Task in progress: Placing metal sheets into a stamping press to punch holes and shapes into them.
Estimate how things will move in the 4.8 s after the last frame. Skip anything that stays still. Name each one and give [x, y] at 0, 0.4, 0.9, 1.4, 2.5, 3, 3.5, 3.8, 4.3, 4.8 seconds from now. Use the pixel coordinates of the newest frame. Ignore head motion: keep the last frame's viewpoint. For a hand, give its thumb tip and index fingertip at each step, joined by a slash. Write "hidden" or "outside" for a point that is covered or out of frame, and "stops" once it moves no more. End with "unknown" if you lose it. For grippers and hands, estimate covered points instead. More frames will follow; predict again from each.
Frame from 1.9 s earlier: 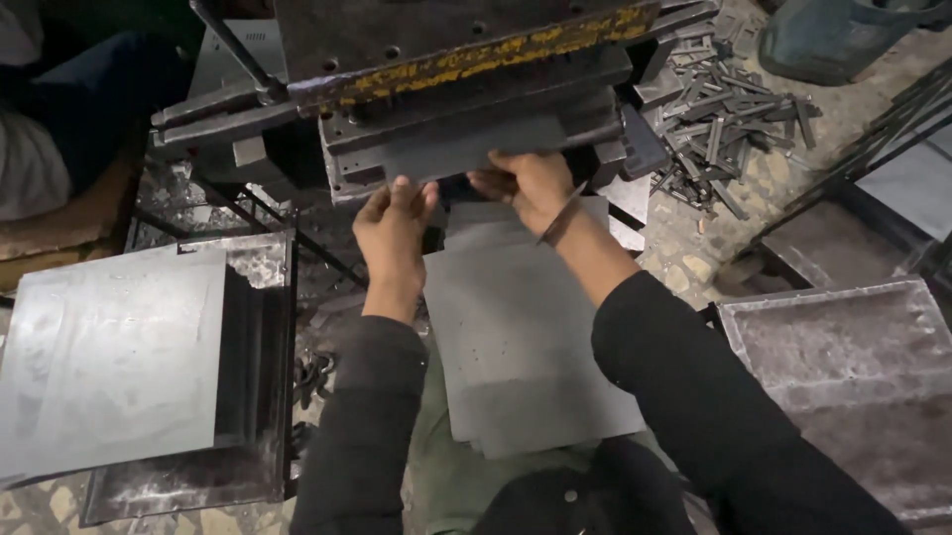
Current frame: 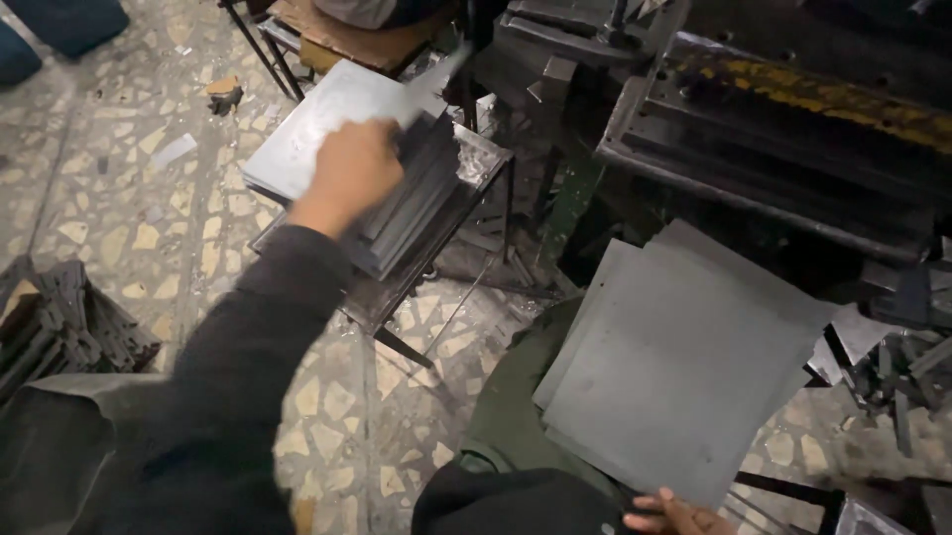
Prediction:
grey metal sheet: [416, 97] [595, 230] [801, 238] [799, 211] [817, 214] [821, 216] [814, 223] [822, 224] [804, 273] [717, 422]
grey metal sheet: [315, 137] [315, 137] [315, 137] [315, 137] [315, 137] [383, 163] [368, 164] [360, 164] [355, 156] [370, 166]
left hand: [386, 157]/[388, 147] [505, 219]/[491, 210] [704, 189]/[694, 192] [688, 191]/[686, 199] [406, 179]/[367, 157] [411, 226]/[382, 193] unknown
right hand: [666, 492]/[645, 504] [637, 435]/[621, 412] [776, 292]/[770, 294] [784, 229]/[782, 234] [808, 240]/[797, 243] [805, 242]/[796, 243] [804, 242]/[801, 244] [814, 245]/[798, 247] [796, 376]/[764, 376] [693, 498]/[663, 502]

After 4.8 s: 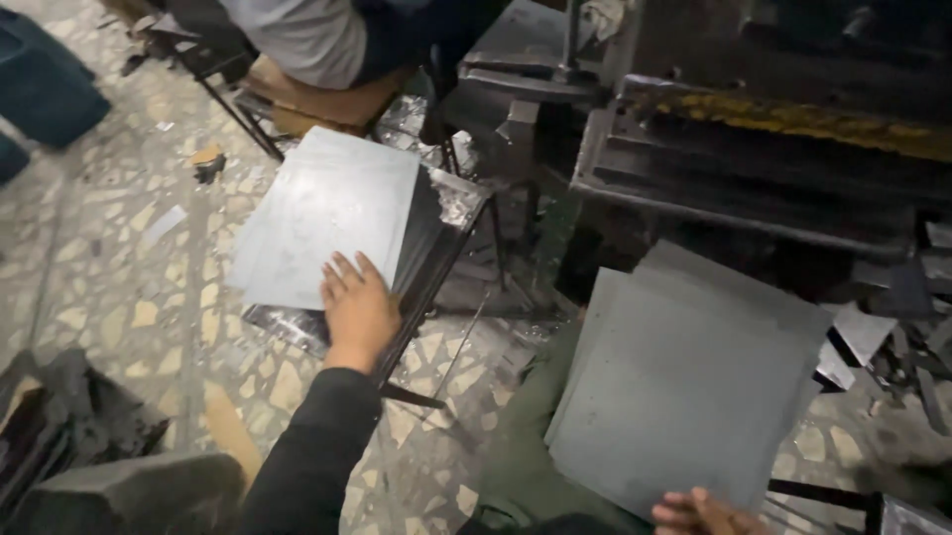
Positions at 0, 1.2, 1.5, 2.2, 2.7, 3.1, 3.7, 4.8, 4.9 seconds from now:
grey metal sheet: [330, 220] [734, 206] [736, 211] [734, 213] [734, 223] [744, 323] [685, 422] stops
grey metal sheet: hidden [376, 234] [376, 234] [376, 234] [344, 235] [349, 241] [422, 266] [777, 211] [779, 212]
left hand: [392, 298]/[354, 256] [642, 208]/[646, 219] [636, 208]/[638, 212] [551, 193]/[552, 199] [395, 274]/[355, 237] [391, 273]/[358, 244] [305, 299]/[340, 263] [637, 206]/[644, 213] [643, 206]/[645, 214]
right hand: [703, 495]/[676, 504] [738, 225]/[732, 230] [735, 223]/[734, 231] [752, 233]/[758, 239] [759, 237]/[749, 233] [715, 483]/[744, 432] [651, 503]/[623, 490] [750, 227]/[747, 233] [756, 230]/[754, 233]

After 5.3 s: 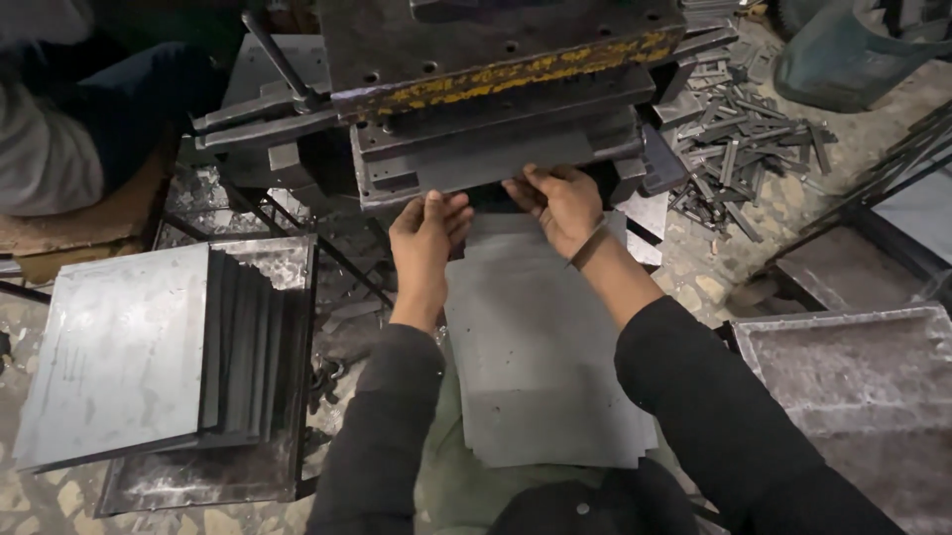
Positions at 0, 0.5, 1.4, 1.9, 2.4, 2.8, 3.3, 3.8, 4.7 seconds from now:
grey metal sheet: [503, 158] [501, 159] [520, 247] [537, 361] [537, 361] [537, 361] [537, 361] [537, 361] hidden
grey metal sheet: [116, 354] [116, 354] [152, 370] [163, 352] [498, 221] [484, 158] [500, 156] [501, 159] [548, 306]
grey metal sheet: hidden hidden [104, 353] [104, 353] [104, 353] [104, 353] [104, 353] [104, 353] [170, 328]
left hand: [430, 193]/[444, 196] [101, 300]/[100, 311] [230, 394]/[189, 378] [68, 398]/[77, 447] [418, 232]/[432, 231] [408, 184]/[421, 189] [421, 190]/[438, 192] [170, 232]/[183, 244] [187, 398]/[165, 370]
right hand: [531, 166]/[540, 167] [533, 167]/[532, 171] [570, 334]/[556, 357] [566, 433]/[547, 459] [548, 262]/[541, 288] [518, 152]/[524, 160] [535, 153]/[541, 157] [537, 155]/[531, 160] [605, 393]/[600, 418]

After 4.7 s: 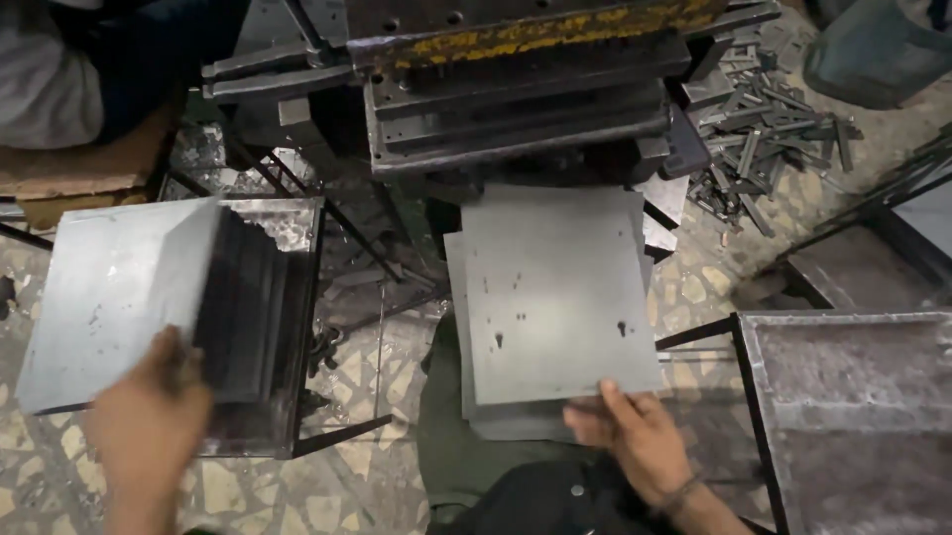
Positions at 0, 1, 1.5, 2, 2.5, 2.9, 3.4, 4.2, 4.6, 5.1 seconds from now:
grey metal sheet: [558, 294] [551, 340] [551, 340] [551, 340] [551, 340] [551, 340] hidden hidden hidden hidden
grey metal sheet: [176, 290] [503, 137] [516, 141] [521, 135] [522, 142] [537, 194] [553, 348] stops
grey metal sheet: [89, 305] [89, 305] [89, 305] [89, 305] [157, 329] [161, 330] [188, 309] [513, 144] [515, 126] [522, 134]
left hand: [188, 365]/[167, 336] [435, 170]/[429, 172] [435, 165]/[434, 170] [168, 230]/[161, 231] [236, 357]/[168, 334] [227, 363]/[174, 340] [139, 368]/[139, 362] [433, 187]/[435, 181] [422, 165]/[440, 168] [385, 185]/[405, 195]
right hand: [608, 386]/[601, 410] [521, 146]/[519, 157] [531, 143]/[537, 152] [542, 146]/[537, 151] [546, 143]/[537, 149] [561, 279]/[546, 282] [572, 412]/[560, 438] [536, 163]/[530, 175] [534, 136]/[535, 147] [549, 139]/[555, 146]

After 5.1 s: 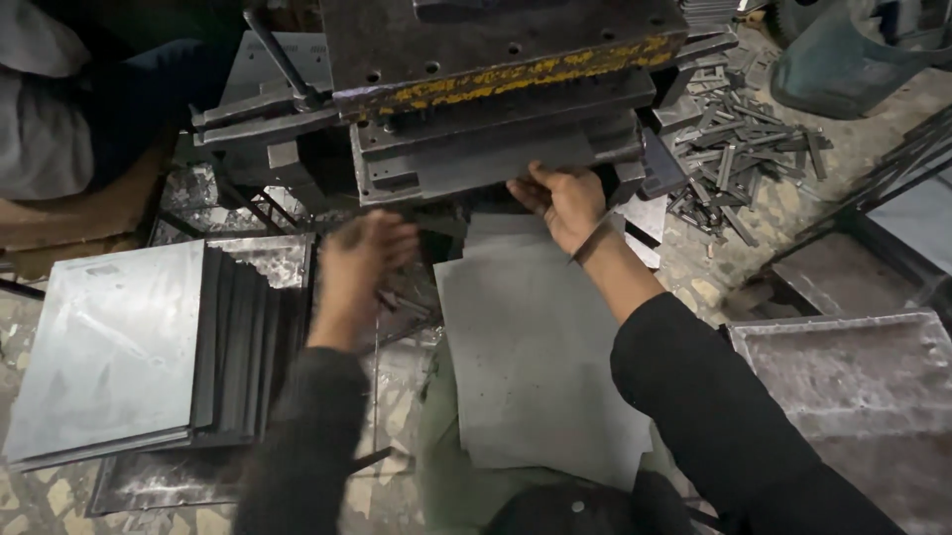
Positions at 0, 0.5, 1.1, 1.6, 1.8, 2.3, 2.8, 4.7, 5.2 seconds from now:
grey metal sheet: [503, 163] [498, 161] [506, 162] [565, 300] [547, 387] [547, 387] [547, 387] [547, 387] hidden
grey metal sheet: [110, 348] [117, 350] [151, 369] [160, 360] [152, 315] [504, 248] [490, 161] [542, 247] [541, 365]
grey metal sheet: hidden hidden [112, 344] [112, 344] [112, 344] [112, 344] [112, 344] [112, 344] [189, 308]
left hand: [373, 214]/[393, 223] [218, 362]/[137, 360] [254, 378]/[173, 376] [209, 387]/[174, 373] [133, 409]/[114, 398] [418, 269]/[429, 276] [407, 193]/[409, 200] unknown
right hand: [532, 162]/[538, 168] [535, 161]/[528, 168] [538, 162]/[530, 163] [606, 402]/[594, 403] [588, 445]/[571, 479] [552, 333]/[531, 334] [513, 165]/[514, 171] [597, 364]/[588, 334] [599, 450]/[584, 481]

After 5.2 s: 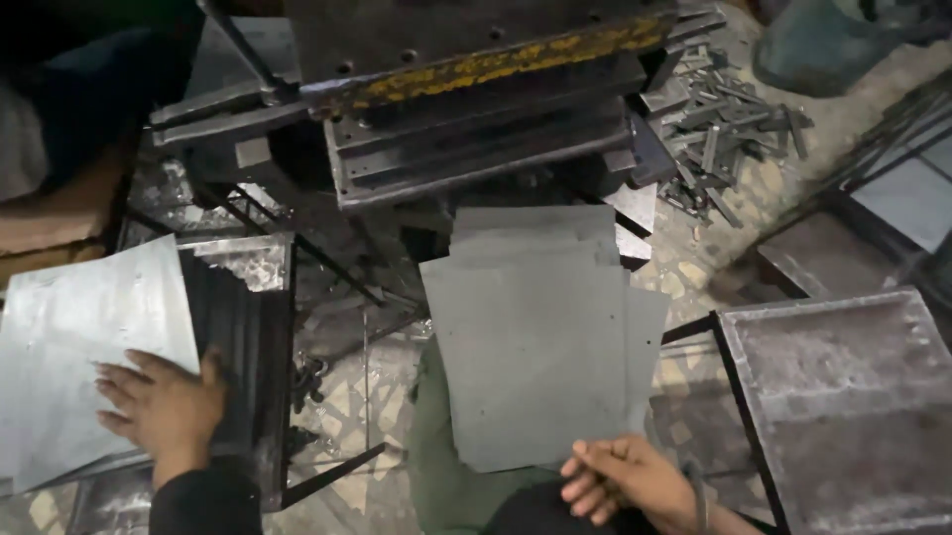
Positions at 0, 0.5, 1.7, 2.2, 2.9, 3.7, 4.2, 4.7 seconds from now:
grey metal sheet: [98, 357] [123, 382] [464, 157] [474, 157] [449, 160] [434, 238] [495, 422] [495, 422]
grey metal sheet: hidden hidden [46, 380] [46, 380] [46, 380] [65, 372] outside [451, 255]
left hand: [206, 359]/[128, 354] [103, 530]/[77, 450] [385, 188]/[380, 193] [261, 248]/[270, 244] [182, 384]/[101, 380] [177, 357]/[127, 349] outside [370, 289]/[384, 275]
right hand: [584, 441]/[571, 472] [549, 418]/[532, 433] [477, 157]/[482, 164] [490, 155]/[496, 161] [490, 154]/[484, 163] [533, 280]/[519, 298] [553, 405]/[538, 432] [512, 328]/[494, 330]

